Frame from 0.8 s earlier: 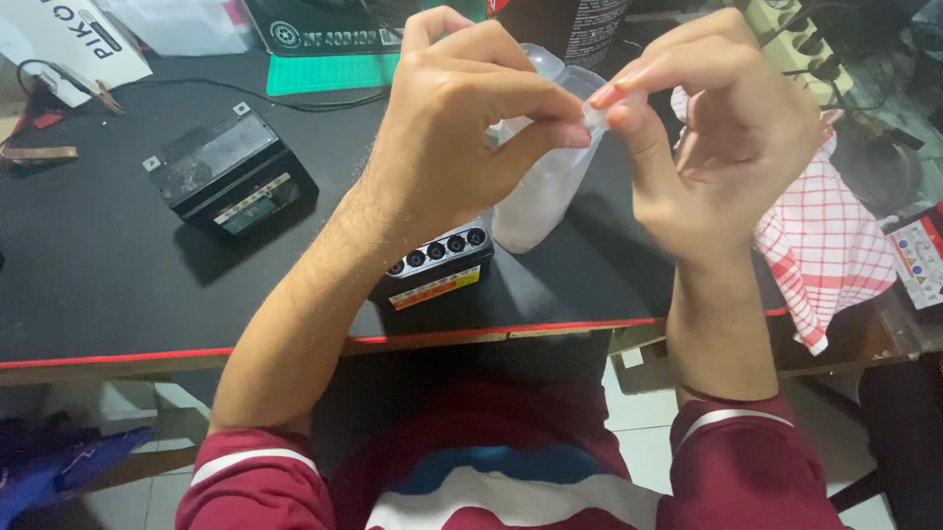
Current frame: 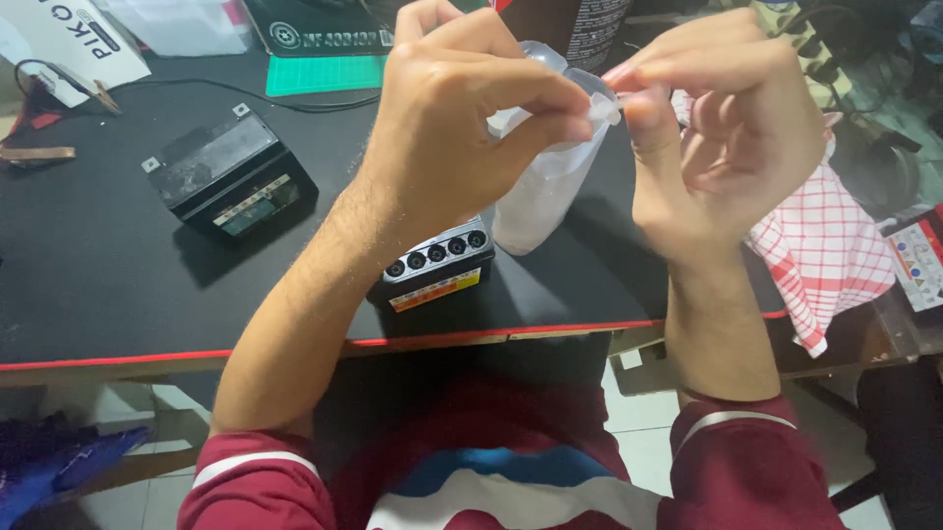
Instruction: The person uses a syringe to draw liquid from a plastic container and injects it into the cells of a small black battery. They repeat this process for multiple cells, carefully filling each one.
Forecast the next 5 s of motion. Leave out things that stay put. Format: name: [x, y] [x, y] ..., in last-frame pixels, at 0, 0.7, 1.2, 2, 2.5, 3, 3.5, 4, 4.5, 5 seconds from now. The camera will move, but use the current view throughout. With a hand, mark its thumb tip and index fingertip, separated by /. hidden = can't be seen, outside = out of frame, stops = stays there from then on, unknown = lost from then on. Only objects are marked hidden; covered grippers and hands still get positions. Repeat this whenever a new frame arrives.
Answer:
small clear plastic syringe: [604, 110] [607, 113] [614, 116] [621, 111] [614, 106] [625, 103] [614, 109] [623, 116] [630, 112] [737, 60]
left hand: [597, 114]/[580, 127] [598, 125]/[582, 124] [609, 108]/[594, 123] [603, 102]/[600, 111] [598, 98]/[595, 110] [608, 94]/[608, 107] [594, 125]/[606, 100] [600, 112]/[611, 104] [606, 105]/[612, 59] [397, 236]/[319, 146]
right hand: [638, 85]/[655, 88] [678, 79]/[710, 72] [661, 86]/[687, 78] [716, 79]/[737, 76] [718, 73]/[743, 63] [723, 71]/[755, 65] [699, 80]/[723, 72] [737, 81]/[755, 74] [673, 76]/[664, 96] [803, 32]/[805, 42]

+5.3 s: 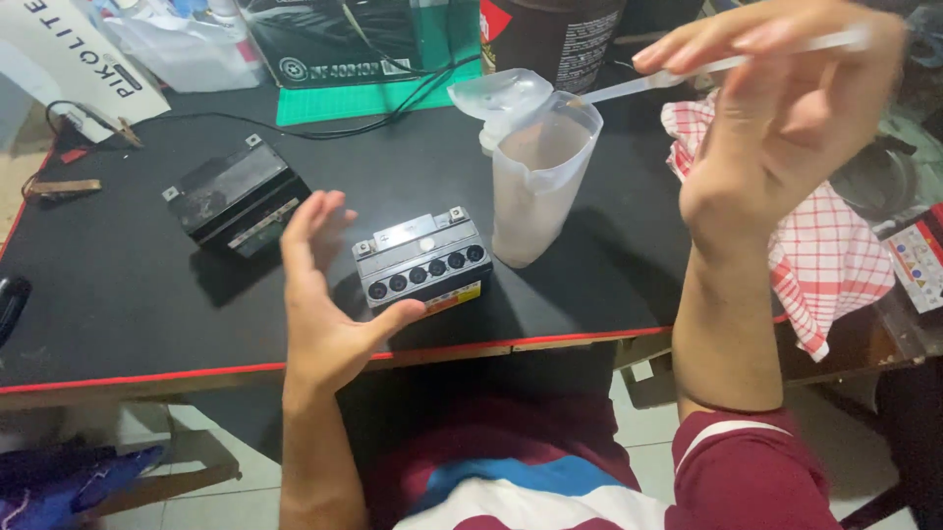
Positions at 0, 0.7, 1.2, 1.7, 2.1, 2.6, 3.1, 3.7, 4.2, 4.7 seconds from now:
small clear plastic syringe: [685, 75] [581, 240] [516, 243] [501, 242] [506, 241] [505, 243] [495, 250] [488, 250] [472, 257] [464, 263]
left hand: [416, 298]/[320, 195] [432, 319]/[380, 255] stops
right hand: [752, 39]/[766, 40] [663, 303]/[658, 257] [543, 239]/[581, 232] [513, 237]/[564, 234] [543, 211]/[567, 235] [549, 222]/[569, 236] [553, 230]/[556, 245] [540, 232]/[552, 253] [527, 237]/[533, 262] [513, 251]/[537, 274]

